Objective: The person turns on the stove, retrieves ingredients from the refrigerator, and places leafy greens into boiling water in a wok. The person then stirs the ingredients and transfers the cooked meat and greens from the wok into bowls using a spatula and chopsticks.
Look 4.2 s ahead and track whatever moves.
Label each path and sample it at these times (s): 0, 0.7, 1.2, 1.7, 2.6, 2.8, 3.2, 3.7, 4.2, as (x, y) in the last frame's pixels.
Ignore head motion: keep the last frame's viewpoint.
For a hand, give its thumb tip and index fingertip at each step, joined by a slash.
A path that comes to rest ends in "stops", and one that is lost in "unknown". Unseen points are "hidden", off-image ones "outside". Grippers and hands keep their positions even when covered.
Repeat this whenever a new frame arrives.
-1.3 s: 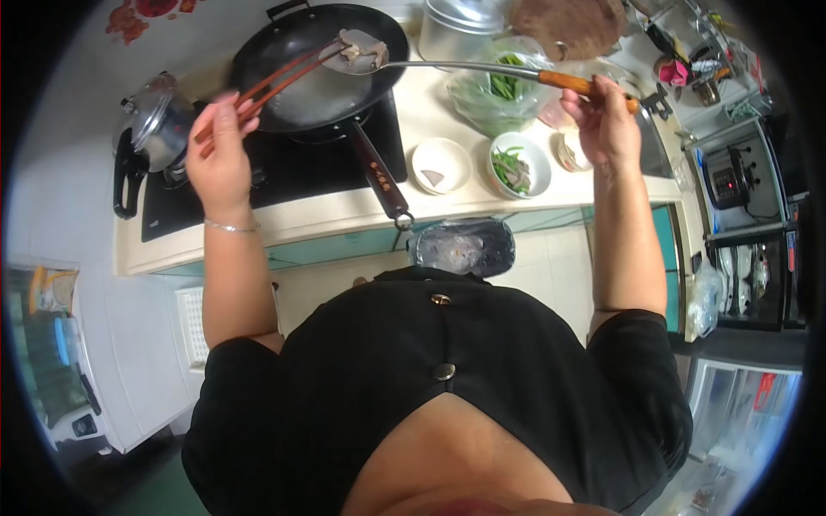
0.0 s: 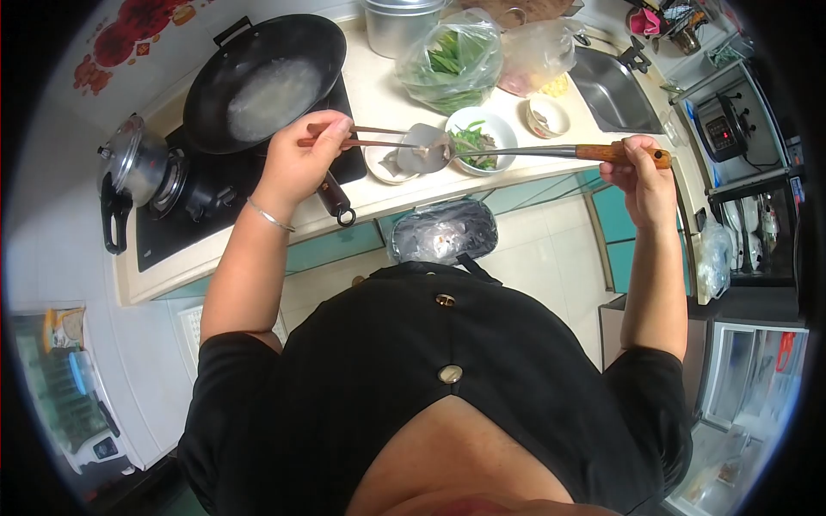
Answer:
red-brown wooden chopsticks: (361, 135) (358, 140) (333, 130) (325, 128) (166, 160) (146, 178) (144, 227) (138, 284) (178, 316)
metal spatula with wooden handle: (532, 151) (544, 155) (564, 157) (645, 159) (648, 150) (669, 151) (507, 34) (307, 75) (309, 125)
curled piece of cooked meat: (445, 151) (435, 151) (436, 139) (563, 120) (541, 119) stops
left hand: (342, 126)/(347, 126) (332, 131)/(339, 130) (303, 131)/(311, 123) (273, 132)/(282, 125) (135, 203)/(147, 187) (123, 212)/(134, 196) (110, 261)/(119, 246) (137, 357)/(129, 335) (188, 410)/(173, 382)
right hand: (632, 142)/(625, 142) (647, 152)/(640, 153) (664, 171)/(659, 170) (715, 193)/(711, 191) (734, 199)/(730, 196) (762, 229)/(754, 217) (679, 74)/(656, 56) (334, 96)/(331, 85) (338, 189)/(330, 184)

